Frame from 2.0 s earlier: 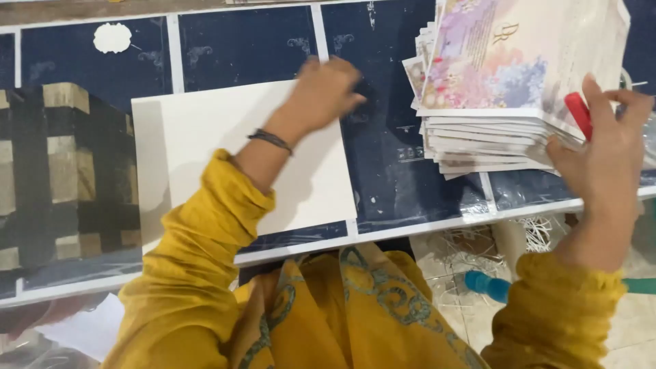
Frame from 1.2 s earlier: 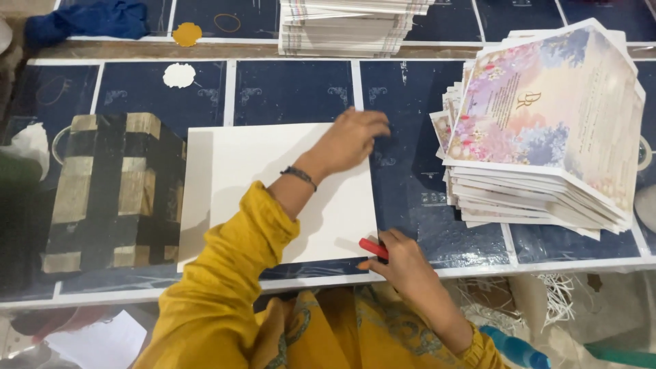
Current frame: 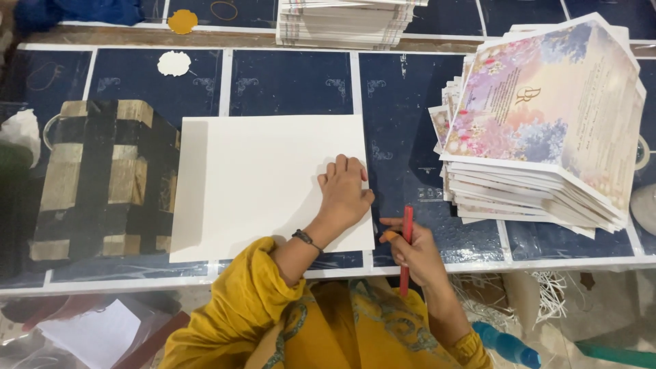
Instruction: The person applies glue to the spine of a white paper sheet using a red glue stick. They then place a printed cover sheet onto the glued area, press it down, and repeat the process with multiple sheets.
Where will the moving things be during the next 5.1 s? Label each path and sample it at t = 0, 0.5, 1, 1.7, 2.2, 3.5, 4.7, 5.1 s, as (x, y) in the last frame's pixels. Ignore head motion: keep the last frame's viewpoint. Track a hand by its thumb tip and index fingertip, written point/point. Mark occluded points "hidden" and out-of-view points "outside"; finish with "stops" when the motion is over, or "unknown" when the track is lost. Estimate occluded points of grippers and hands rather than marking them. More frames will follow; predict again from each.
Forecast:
red stick tool: (407, 246) (404, 247) (404, 247) (403, 247) (403, 247) (268, 193) (307, 130) (307, 244)
floral printed sheet with white back: (272, 187) (272, 187) (272, 187) (269, 183) (272, 183) (240, 183) (245, 181) (246, 184)
left hand: (366, 194)/(364, 183) (365, 197)/(363, 179) (367, 196)/(365, 175) (364, 194)/(365, 166) (366, 194)/(369, 189) (216, 213)/(210, 186) (246, 193)/(246, 162) (251, 199)/(250, 166)
right hand: (388, 235)/(381, 221) (387, 234)/(380, 221) (387, 236)/(379, 222) (388, 236)/(380, 222) (388, 235)/(381, 221) (237, 196)/(233, 167) (286, 124)/(272, 111) (274, 241)/(283, 227)

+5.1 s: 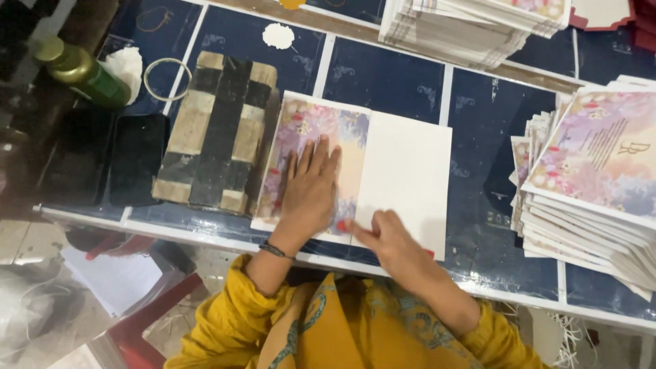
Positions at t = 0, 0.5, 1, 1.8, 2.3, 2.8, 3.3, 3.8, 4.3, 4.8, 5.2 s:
red stick tool: (384, 240) (423, 230) (531, 225) outside (610, 228) (525, 226) (363, 184) (364, 192) (387, 175) (380, 223) (381, 117)
floral printed sheet with white back: (314, 167) (329, 161) outside outside (606, 153) stops
floral printed sheet with white back: (403, 184) (403, 184) (403, 184) (403, 184) (403, 184) (357, 183) (320, 166) (304, 168) (306, 168) (310, 165) (313, 167)
left hand: (333, 184)/(339, 152) (353, 219)/(355, 206) outside (496, 197)/(510, 184) (455, 194)/(439, 173) (451, 198)/(440, 173) (296, 169)/(306, 145) (327, 165)/(328, 149) (355, 205)/(334, 144) (329, 176)/(330, 143) (328, 179)/(329, 146)
right hand: (355, 230)/(360, 218) (399, 238)/(412, 205) outside outside (582, 222)/(603, 214) (500, 227)/(500, 209) (341, 191)/(348, 158) (329, 192)/(331, 159) (388, 184)/(384, 158) (345, 215)/(367, 228) (367, 121)/(364, 107)

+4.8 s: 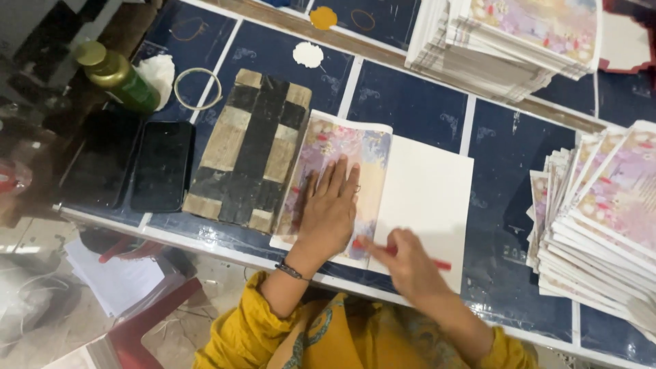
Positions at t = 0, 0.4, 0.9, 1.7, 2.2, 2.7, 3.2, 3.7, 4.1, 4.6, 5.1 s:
red stick tool: (402, 254) (406, 146) (416, 272) (600, 288) outside (616, 302) (398, 218) (381, 219) (383, 217) (384, 224) (418, 156)
floral printed sheet with white back: (334, 189) (335, 189) (336, 191) outside outside (625, 198) stops
floral printed sheet with white back: (420, 210) (420, 210) (420, 210) (420, 210) (420, 210) (399, 211) (361, 196) (330, 196) stops
left hand: (353, 201)/(357, 168) (351, 204)/(355, 171) (357, 290)/(383, 222) outside (562, 222)/(550, 218) (468, 231)/(462, 217) (330, 182)/(345, 165) (346, 189)/(352, 177) (342, 185)/(348, 174) (368, 201)/(364, 167) (353, 201)/(361, 174)
right hand: (367, 243)/(387, 257) (392, 148)/(390, 135) (417, 275)/(411, 249) outside outside (585, 283)/(597, 259) (376, 219)/(386, 184) (348, 213)/(353, 182) (349, 213)/(355, 182) (383, 235)/(382, 225) (400, 146)/(388, 131)

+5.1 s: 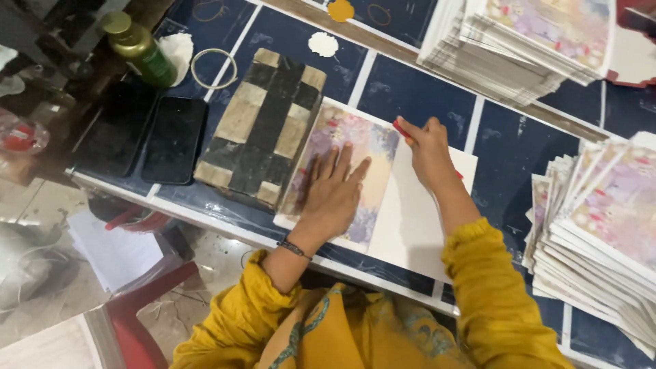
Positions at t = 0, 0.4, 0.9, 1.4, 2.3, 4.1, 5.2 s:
red stick tool: (425, 149) (411, 270) (458, 251) outside (458, 227) (454, 257) (488, 296)
floral printed sheet with white back: (340, 176) (339, 172) (357, 139) outside (609, 204) stops
left hand: (360, 186)/(368, 161) (368, 220)/(375, 174) (424, 218)/(413, 219) outside (387, 227)/(394, 221) (320, 127)/(331, 115) (467, 218)/(467, 207)
right hand: (408, 137)/(398, 122) (389, 260)/(371, 243) (424, 260)/(463, 217) outside (444, 225)/(457, 238) (444, 258)/(451, 247) (474, 276)/(470, 260)

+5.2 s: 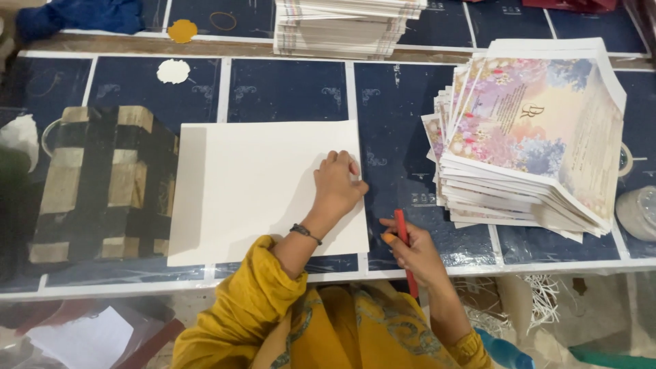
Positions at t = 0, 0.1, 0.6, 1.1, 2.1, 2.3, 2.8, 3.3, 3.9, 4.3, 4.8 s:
red stick tool: (406, 250) (406, 250) (407, 248) (407, 247) (358, 191) (274, 190) (255, 196) (260, 197) (310, 187) (291, 229) (301, 154)
floral printed sheet with white back: (269, 192) (269, 192) (269, 192) (269, 192) (298, 178) (257, 177) (253, 188) (258, 181) (267, 178) (261, 187) (262, 192)
left hand: (360, 186)/(354, 175) (360, 186)/(354, 174) (368, 184)/(355, 158) (369, 180)/(357, 157) (271, 186)/(289, 168) (209, 190)/(209, 168) (233, 200)/(231, 176) (236, 196)/(230, 172) (267, 211)/(243, 166) (245, 201)/(244, 169) (243, 199)/(244, 170)
right hand: (388, 237)/(381, 223) (388, 237)/(383, 223) (389, 230)/(384, 220) (389, 228)/(384, 218) (341, 197)/(337, 177) (255, 203)/(260, 169) (246, 209)/(247, 177) (259, 205)/(254, 176) (314, 193)/(306, 170) (306, 225)/(285, 208) (281, 152)/(267, 137)

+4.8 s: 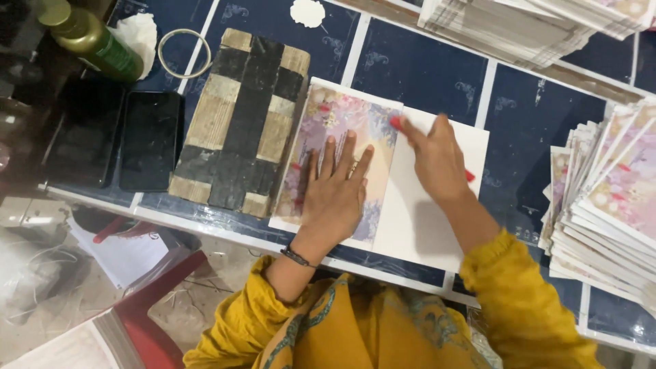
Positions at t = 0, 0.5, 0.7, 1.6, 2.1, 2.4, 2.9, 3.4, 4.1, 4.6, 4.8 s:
red stick tool: (430, 149) (413, 272) (441, 267) outside outside (641, 287) (502, 220) (384, 192) (371, 170) (409, 229) (419, 171)
floral printed sheet with white back: (339, 164) (332, 157) (327, 155) outside (633, 176) stops
floral printed sheet with white back: (422, 200) (422, 200) (422, 200) (422, 200) (422, 200) (415, 188) (439, 198) (323, 175) (319, 166) (331, 163) (334, 161)
left hand: (364, 181)/(371, 150) (375, 217)/(381, 165) (356, 260)/(389, 208) outside (500, 196)/(491, 191) (476, 204)/(472, 192) (421, 176)/(440, 163) (334, 182)/(332, 148) (374, 176)/(357, 140) (364, 180)/(373, 146) (362, 179)/(370, 147)
right hand: (408, 140)/(398, 119) (399, 266)/(373, 247) (431, 271)/(428, 237) outside outside (617, 274)/(640, 246) (479, 213)/(481, 191) (350, 188)/(361, 152) (380, 179)/(373, 150) (400, 224)/(371, 205) (394, 155)/(401, 155)

